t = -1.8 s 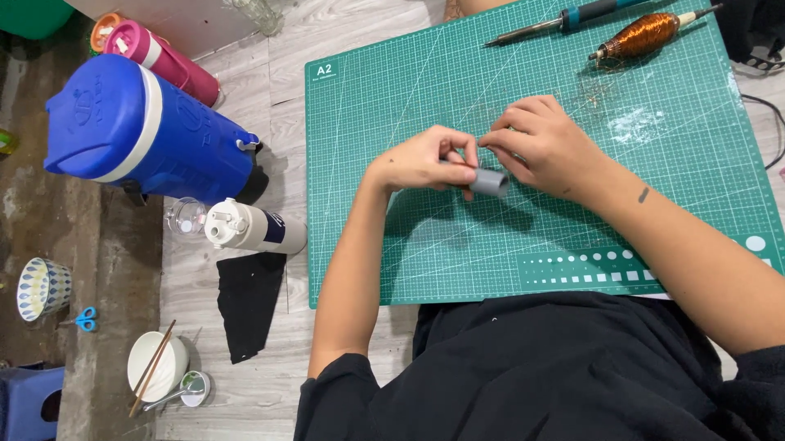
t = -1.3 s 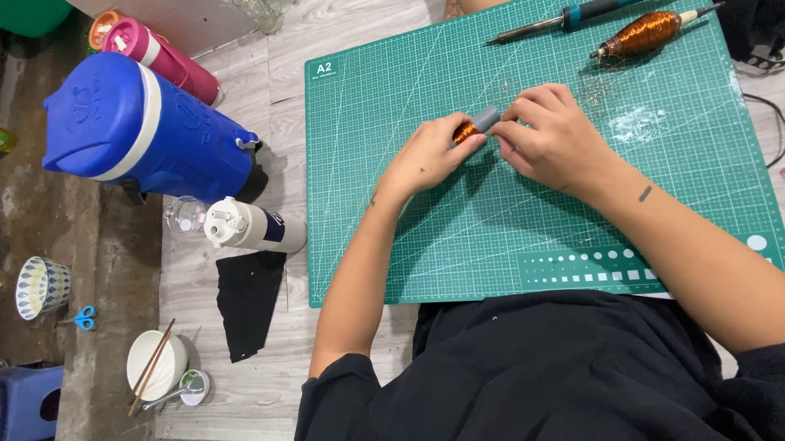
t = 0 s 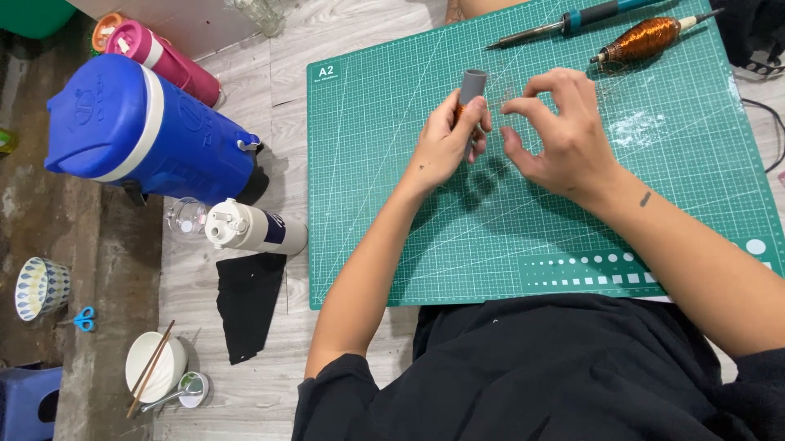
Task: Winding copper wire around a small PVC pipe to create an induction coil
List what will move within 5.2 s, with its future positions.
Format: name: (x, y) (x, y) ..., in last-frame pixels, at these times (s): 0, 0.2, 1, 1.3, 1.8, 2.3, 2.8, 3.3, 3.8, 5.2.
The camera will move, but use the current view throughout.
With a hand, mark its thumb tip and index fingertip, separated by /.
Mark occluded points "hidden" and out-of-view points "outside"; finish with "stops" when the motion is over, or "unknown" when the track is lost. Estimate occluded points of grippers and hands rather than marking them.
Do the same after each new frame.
gray PVC pipe with copper coil: (467, 113) (456, 108) (427, 100) (446, 106) (457, 110) (447, 105) (441, 102) (441, 102) (438, 101) (410, 92)
loose thin copper wire: (503, 91) (493, 86) (465, 73) (488, 90) (505, 113) (494, 110) (488, 107) (487, 109) (480, 107) (452, 96)
left hand: (479, 101)/(486, 113) (464, 91)/(478, 97) (424, 75)/(443, 82) (454, 91)/(468, 103) (476, 107)/(478, 122) (463, 98)/(467, 111) (456, 93)/(461, 105) (455, 92)/(460, 107) (452, 89)/(459, 103) (423, 75)/(428, 87)
right hand: (510, 124)/(510, 112) (501, 139)/(513, 109) (491, 151)/(495, 144) (531, 101)/(526, 89) (555, 75)/(548, 74) (578, 59)/(578, 62) (566, 69)/(575, 54) (559, 72)/(550, 58) (557, 69)/(549, 57) (534, 97)/(522, 83)

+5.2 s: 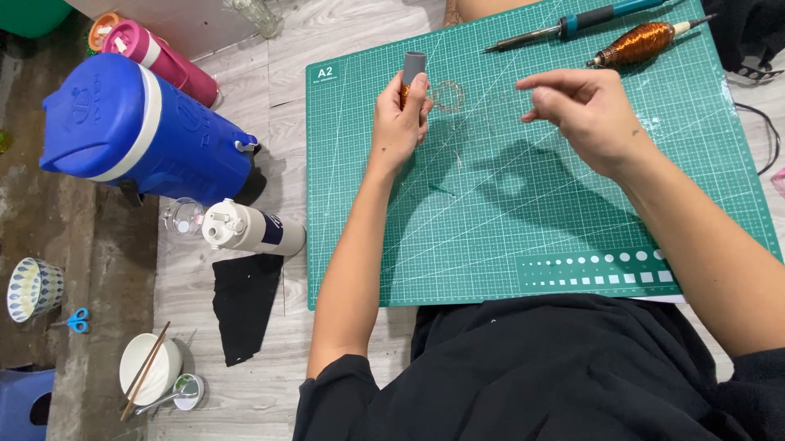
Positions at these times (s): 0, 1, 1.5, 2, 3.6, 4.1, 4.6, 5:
gray PVC pipe with copper coil: (410, 93) (401, 92) (398, 92) (396, 93) (406, 96) (424, 114) (448, 117) (454, 121)
loose thin copper wire: (451, 97) (442, 90) (445, 85) (491, 66) (493, 109) (490, 123) (498, 108) (501, 114)
left hand: (423, 76)/(427, 88) (413, 74)/(418, 88) (409, 74)/(415, 87) (407, 75)/(413, 90) (416, 88)/(430, 75) (444, 108)/(453, 94) (475, 122)/(478, 106) (480, 126)/(483, 114)
right hand: (532, 98)/(521, 84) (649, 28)/(641, 46) (726, 13)/outside (726, 14)/outside (746, 50)/(717, 75) unknown

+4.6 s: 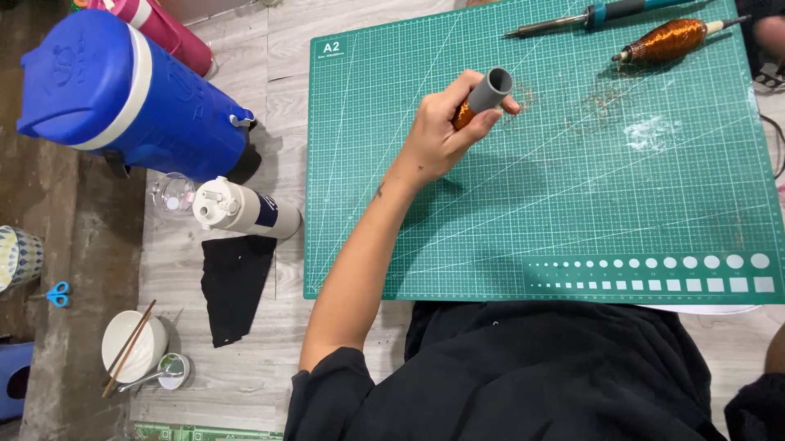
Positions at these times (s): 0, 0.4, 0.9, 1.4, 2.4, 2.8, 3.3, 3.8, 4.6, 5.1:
gray PVC pipe with copper coil: (473, 108) (480, 112) (477, 111) (481, 102) (472, 97) (460, 93) stops
left hand: (503, 114)/(505, 97) (508, 119)/(511, 106) (507, 115)/(508, 104) (506, 99)/(515, 90) (484, 84)/(492, 95) (475, 78)/(483, 90) (471, 75)/(476, 90) (470, 75)/(477, 90) (478, 79)/(480, 96) (477, 81)/(479, 94)
right hand: (694, 124)/outside (542, 146)/(520, 58) (567, 92)/(588, 54) (552, 117)/(568, 81) (610, 52)/(599, 40) (672, 13)/(659, 2) outside outside outside unknown

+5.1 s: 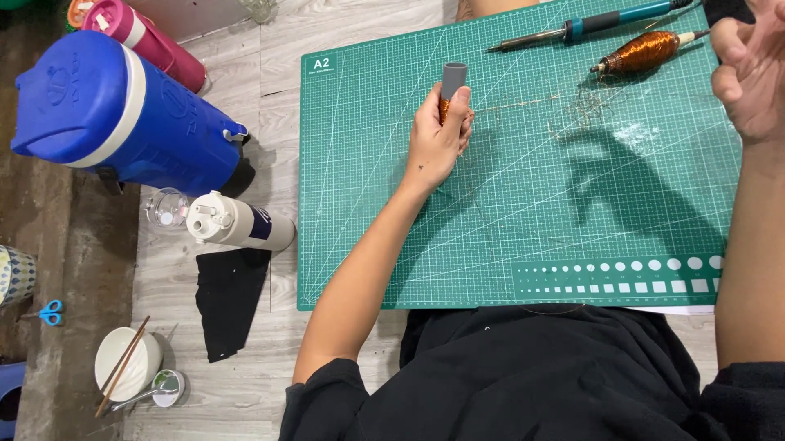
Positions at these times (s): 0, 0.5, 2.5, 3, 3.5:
loose thin copper wire: (521, 103) (525, 101) (522, 101) (520, 103) (537, 134)

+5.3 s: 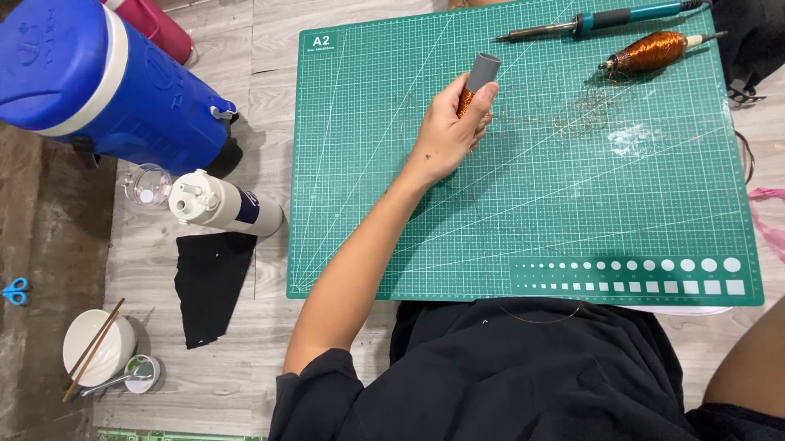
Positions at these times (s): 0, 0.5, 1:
loose thin copper wire: (546, 120) (562, 126) (583, 141)

